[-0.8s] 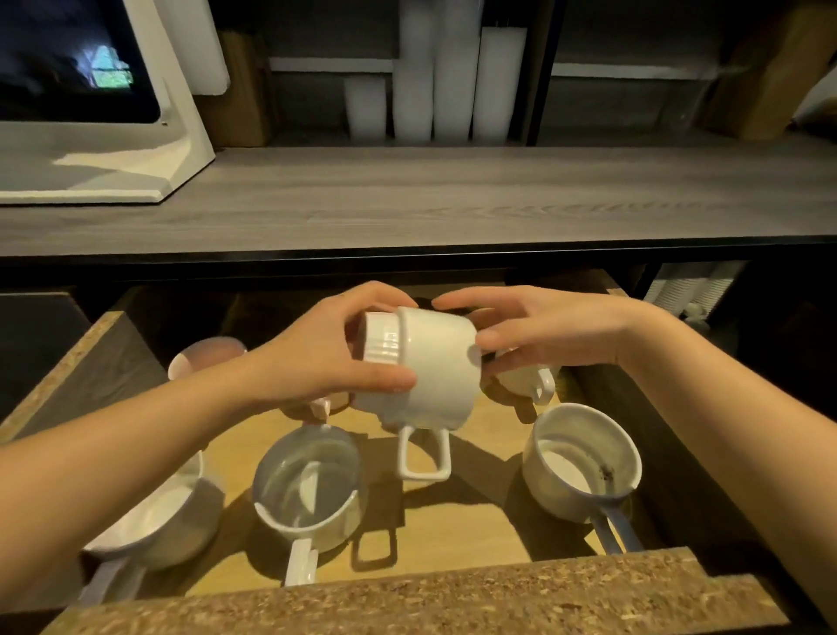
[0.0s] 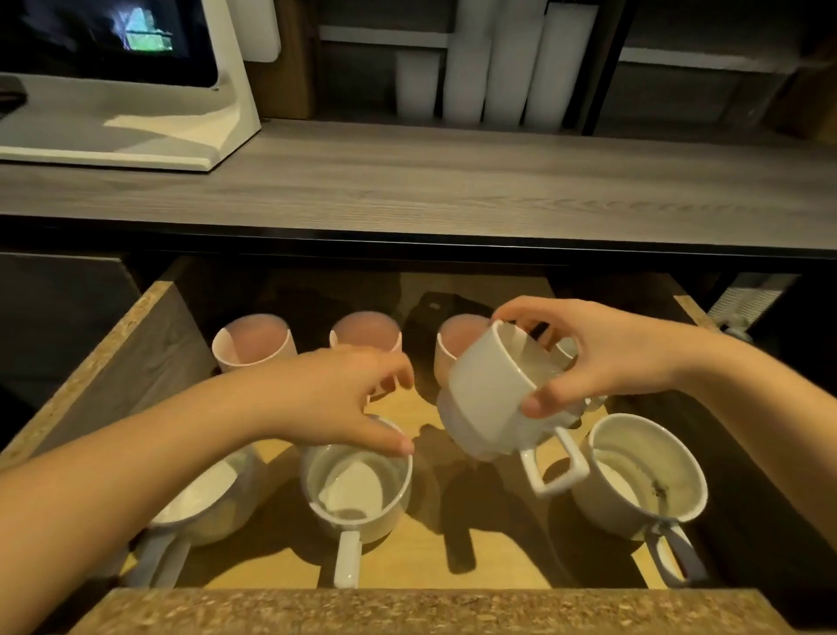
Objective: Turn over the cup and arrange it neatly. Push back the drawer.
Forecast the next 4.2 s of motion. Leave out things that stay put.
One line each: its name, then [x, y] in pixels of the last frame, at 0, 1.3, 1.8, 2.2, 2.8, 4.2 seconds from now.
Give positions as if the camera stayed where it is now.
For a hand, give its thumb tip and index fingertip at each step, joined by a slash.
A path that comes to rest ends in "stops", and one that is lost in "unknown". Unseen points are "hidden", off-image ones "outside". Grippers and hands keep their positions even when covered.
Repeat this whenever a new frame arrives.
white mug with ribbed base: [504, 390] [503, 491] [515, 547] stops
gray wooden drawer: [425, 504] [425, 504] [425, 504] [432, 511] [431, 474] [428, 345]
left hand: [422, 454]/[429, 382] [404, 479]/[410, 407] [448, 477]/[461, 414] [463, 629]/[450, 559] [467, 605]/[445, 447] [445, 319]/[424, 220]
right hand: [518, 423]/[479, 341] [453, 463]/[459, 397] [472, 473]/[473, 405] [531, 618]/[520, 527] [530, 547]/[519, 456] [476, 318]/[495, 230]

